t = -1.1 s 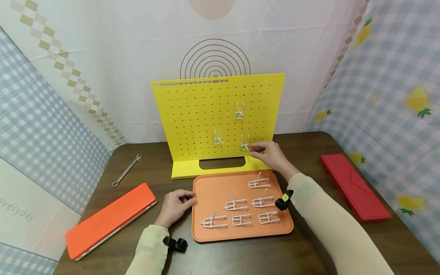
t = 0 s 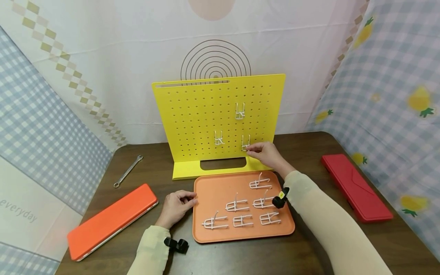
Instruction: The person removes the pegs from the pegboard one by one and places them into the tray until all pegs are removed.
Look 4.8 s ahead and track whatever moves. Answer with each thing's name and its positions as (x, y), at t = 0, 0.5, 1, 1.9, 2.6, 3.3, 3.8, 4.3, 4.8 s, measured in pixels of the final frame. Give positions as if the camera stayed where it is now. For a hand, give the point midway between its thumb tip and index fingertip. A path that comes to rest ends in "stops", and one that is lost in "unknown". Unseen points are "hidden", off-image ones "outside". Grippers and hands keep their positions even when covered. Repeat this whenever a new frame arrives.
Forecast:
white wire peg hook: (246, 144) (246, 144) (246, 144) (247, 144) (245, 145) (229, 159) (223, 182) (217, 194) (213, 202)
right hand: (248, 152) (248, 151) (249, 152) (250, 152) (248, 152) (236, 162) (224, 175) (218, 185) (215, 193)

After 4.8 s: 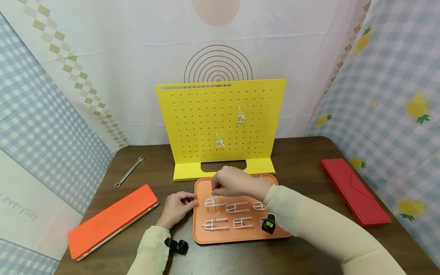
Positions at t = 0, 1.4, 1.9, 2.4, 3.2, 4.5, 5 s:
right hand: (215, 194) (215, 203) (214, 203) (216, 191) (250, 125) (244, 119) (244, 119)

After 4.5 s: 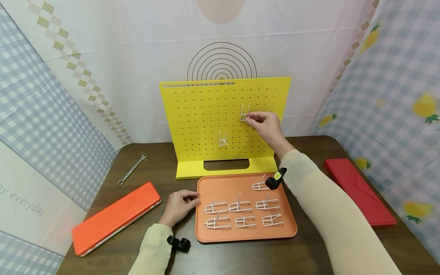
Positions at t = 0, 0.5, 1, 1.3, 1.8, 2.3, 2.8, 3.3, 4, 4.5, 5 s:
white wire peg hook: (245, 115) (245, 114) (245, 115) (245, 114) (244, 118) (240, 140) (240, 162) (238, 174) (241, 185) (240, 187) (235, 187)
right hand: (247, 118) (248, 118) (248, 116) (247, 116) (246, 120) (244, 137) (242, 152) (239, 165) (240, 176) (240, 178) (236, 179)

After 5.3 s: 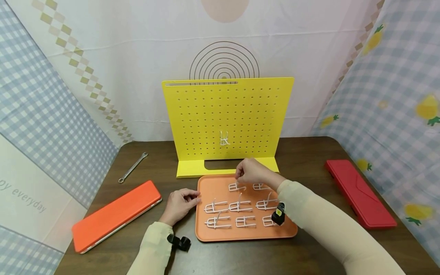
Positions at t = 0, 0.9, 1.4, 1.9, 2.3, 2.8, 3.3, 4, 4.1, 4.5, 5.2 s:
right hand: (238, 180) (239, 182) (233, 162) (234, 144) (230, 145) stops

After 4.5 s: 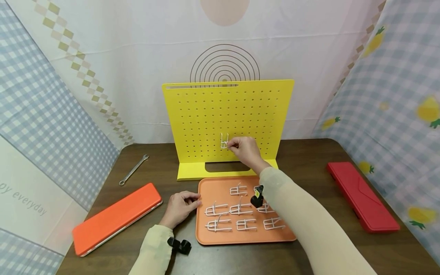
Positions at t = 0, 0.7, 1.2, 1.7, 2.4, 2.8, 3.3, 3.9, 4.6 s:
white wire peg hook: (225, 142) (225, 142) (225, 142) (225, 142) (225, 142) (225, 142) (225, 141) (216, 144) (210, 169)
right hand: (229, 147) (228, 148) (227, 146) (228, 146) (227, 148) (227, 149) (227, 148) (219, 150) (212, 159)

